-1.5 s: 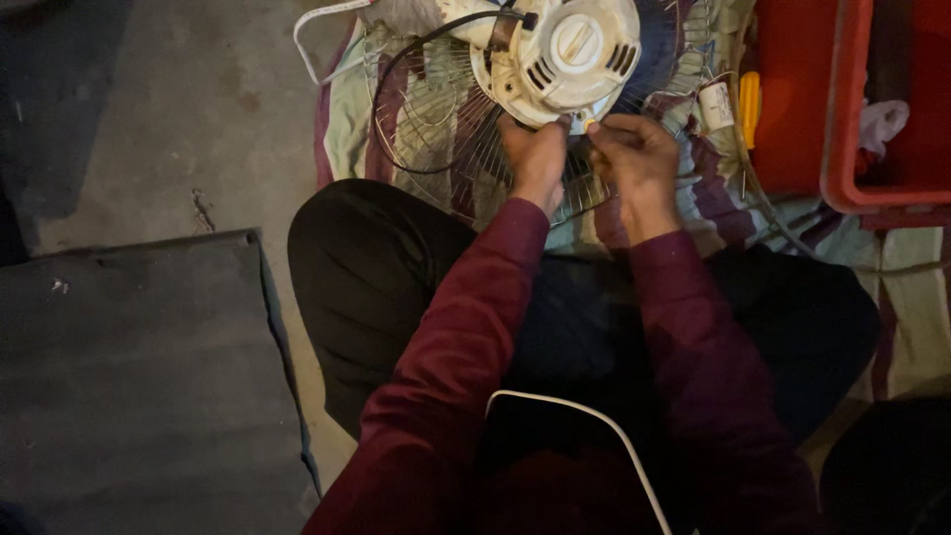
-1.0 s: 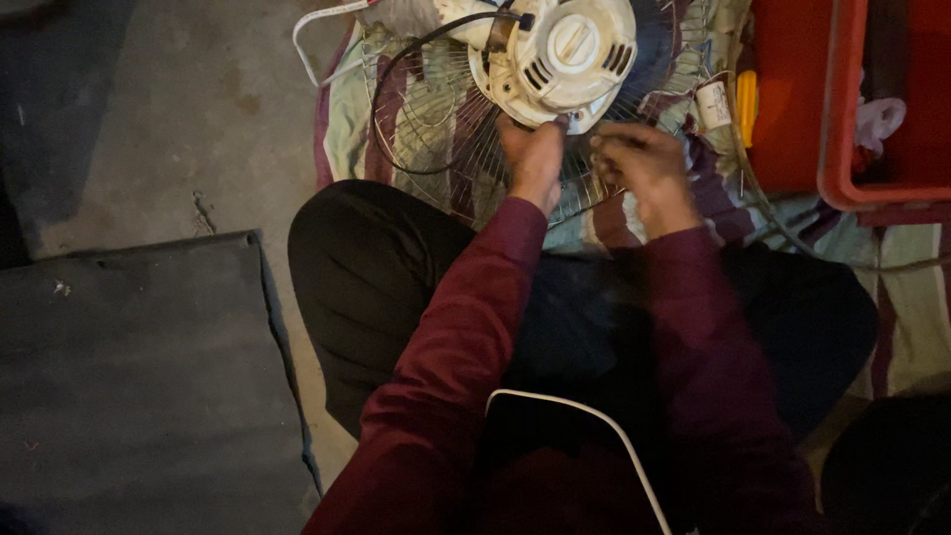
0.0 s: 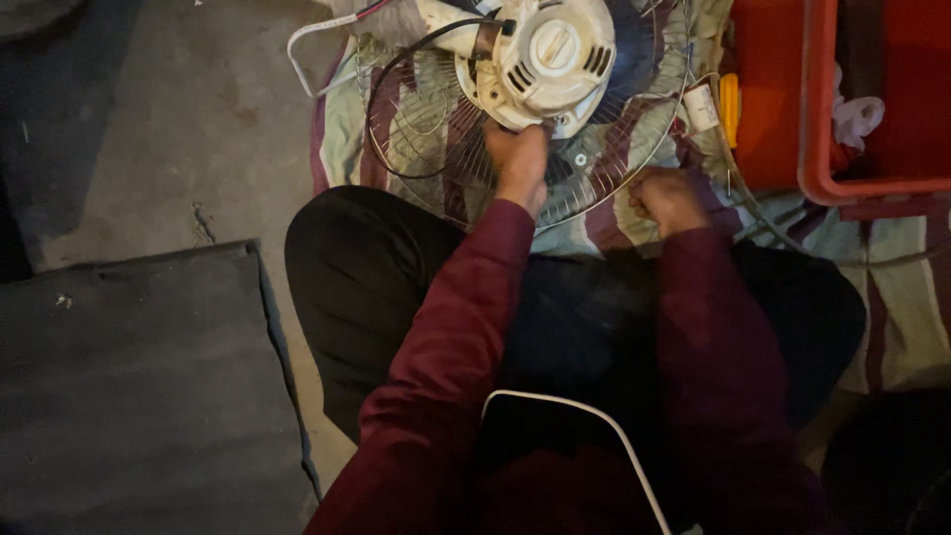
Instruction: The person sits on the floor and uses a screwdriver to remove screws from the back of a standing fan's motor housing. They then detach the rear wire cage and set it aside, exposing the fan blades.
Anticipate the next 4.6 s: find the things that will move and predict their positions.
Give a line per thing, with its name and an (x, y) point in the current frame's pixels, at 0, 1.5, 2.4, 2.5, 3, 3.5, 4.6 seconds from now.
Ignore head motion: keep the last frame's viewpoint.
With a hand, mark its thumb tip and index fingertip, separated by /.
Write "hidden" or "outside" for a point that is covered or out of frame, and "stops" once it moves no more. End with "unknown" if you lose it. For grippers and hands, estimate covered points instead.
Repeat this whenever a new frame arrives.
white standing fan with wire cage: (541, 67) (557, 46) (557, 52) (559, 50) (564, 53) (557, 76) (550, 84)
left hand: (547, 122)/(515, 95) (558, 97)/(550, 61) (561, 99)/(545, 61) (563, 98)/(551, 66) (560, 102)/(544, 59) (553, 146)/(525, 114) (547, 146)/(518, 112)
right hand: (635, 185)/(628, 183) (564, 191)/(564, 192) (560, 216)/(568, 202) (558, 219)/(565, 201) (654, 163)/(664, 152) (579, 162)/(585, 154) (569, 163)/(578, 152)

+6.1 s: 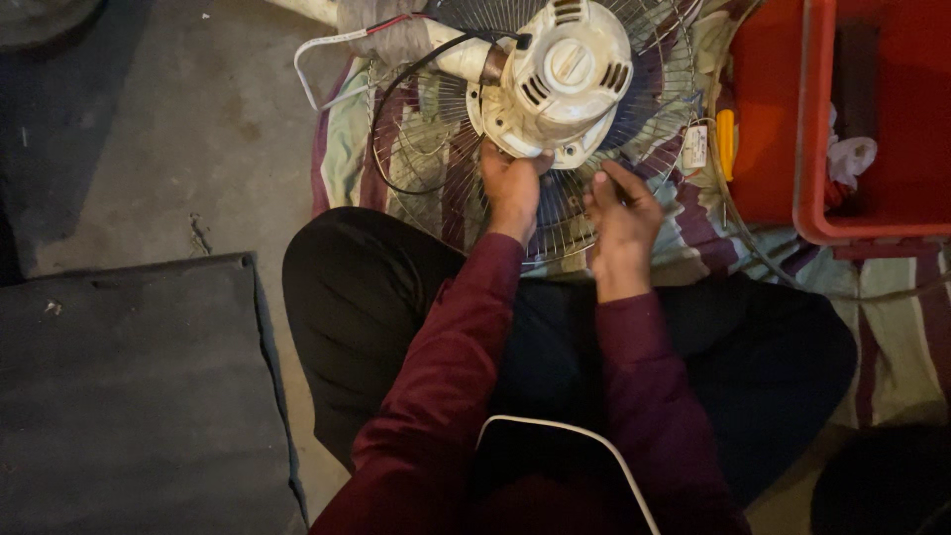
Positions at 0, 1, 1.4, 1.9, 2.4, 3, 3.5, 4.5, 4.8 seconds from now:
small metal screw: hidden (545, 172) (544, 191) (547, 201) (546, 201) (544, 197) (542, 201) (549, 197) (576, 183)
left hand: (547, 152)/(516, 120) (528, 160)/(516, 131) (545, 150)/(518, 127) (548, 153)/(523, 128) (550, 154)/(519, 130) (537, 152)/(519, 119) stops
right hand: (599, 176)/(605, 166) (550, 185)/(555, 170) (546, 201)/(550, 188) (545, 211)/(557, 198) (550, 211)/(552, 196) (551, 207)/(547, 182) (549, 208)/(551, 196) (551, 209)/(560, 193) (573, 195)/(583, 177)

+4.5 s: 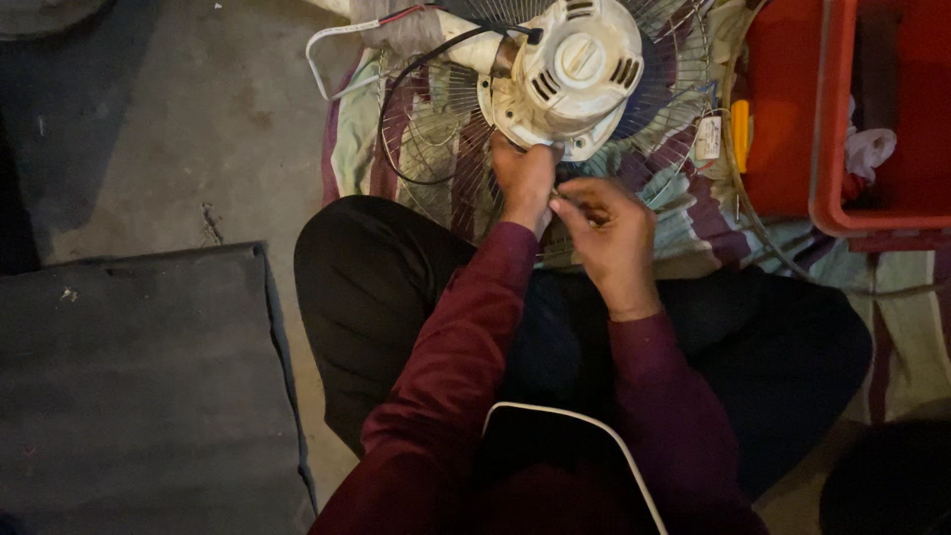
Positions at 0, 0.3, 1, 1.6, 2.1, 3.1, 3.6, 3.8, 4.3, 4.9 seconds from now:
small metal screw: (554, 193) (581, 179) (587, 159) (585, 164) (580, 166) hidden hidden hidden (579, 148) (583, 146)
right hand: (556, 205)/(565, 189) (578, 191)/(588, 173) (587, 167)/(594, 153) (583, 176)/(593, 156) (581, 173)/(587, 157) (583, 162)/(587, 147) (594, 162)/(595, 148) (603, 161)/(602, 138) (599, 155)/(600, 135) (604, 152)/(618, 127)

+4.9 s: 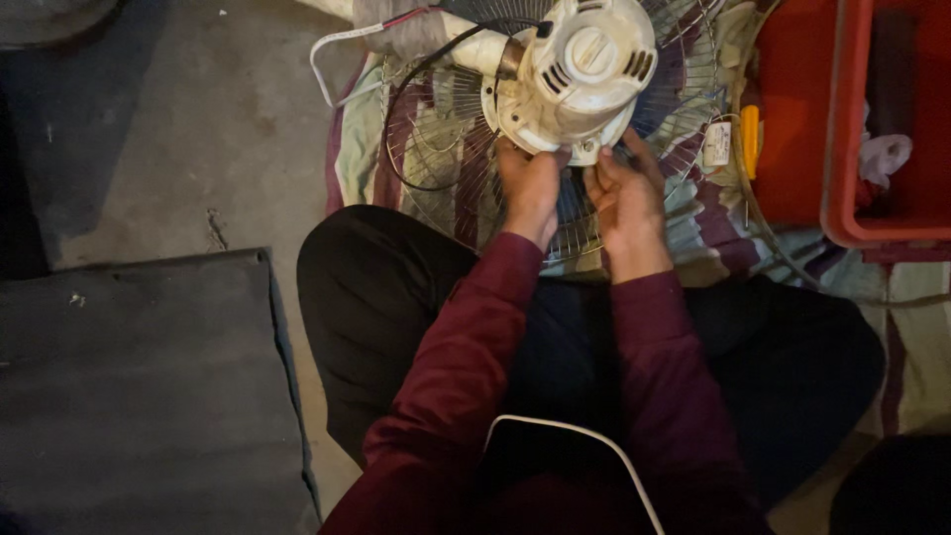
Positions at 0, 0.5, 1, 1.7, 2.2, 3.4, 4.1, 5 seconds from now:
left hand: (566, 153)/(530, 119) (569, 151)/(569, 133) (570, 145)/(561, 128) (575, 149)/(566, 129) (574, 145)/(559, 125) (574, 148)/(556, 123) (575, 152)/(552, 124) (569, 152)/(549, 127)
right hand: (608, 155)/(623, 130) (601, 155)/(616, 135) (613, 154)/(622, 133) (651, 211)/(647, 196) (641, 206)/(645, 190) (654, 214)/(665, 203) (655, 223)/(667, 208) (655, 207)/(672, 201)

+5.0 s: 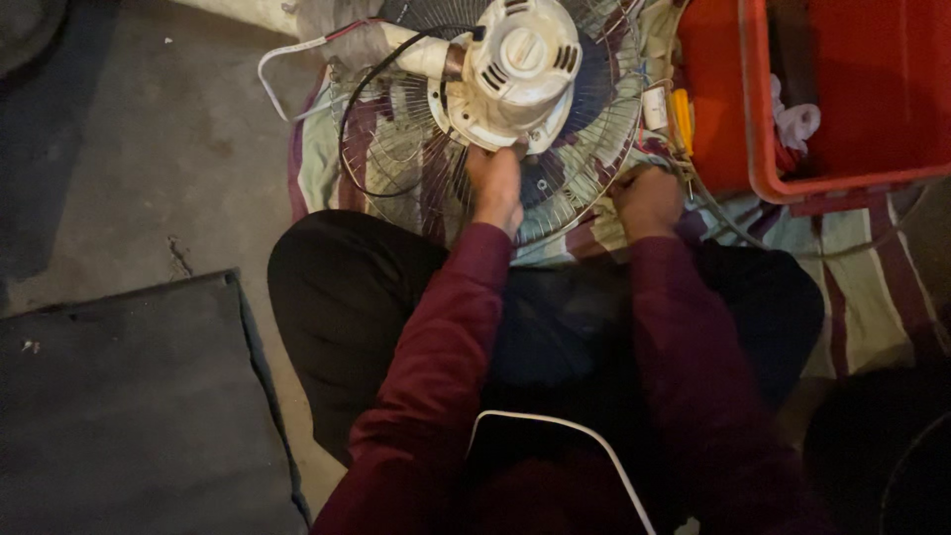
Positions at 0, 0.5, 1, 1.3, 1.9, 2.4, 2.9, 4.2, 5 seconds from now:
right hand: (609, 189)/(625, 182) (625, 164)/(638, 158) (539, 147)/(546, 132) (532, 142)/(544, 130) (539, 136)/(544, 124) (537, 140)/(543, 130) (541, 148)/(546, 133) (537, 152)/(542, 139) (534, 156)/(544, 131)

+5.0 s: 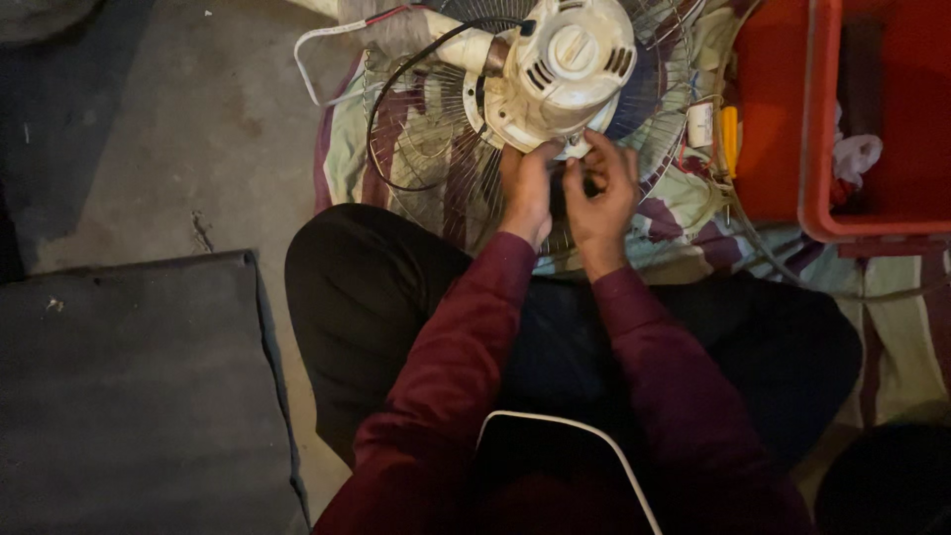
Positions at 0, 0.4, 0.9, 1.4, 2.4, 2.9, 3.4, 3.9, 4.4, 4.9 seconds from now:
right hand: (573, 163)/(587, 138) (572, 164)/(580, 156) (571, 164)/(578, 149) (572, 165)/(581, 143) (571, 163)/(577, 148) (572, 165)/(581, 151) (570, 165)/(578, 152) (571, 167)/(580, 144) (573, 171)/(582, 146) (578, 171)/(576, 156)

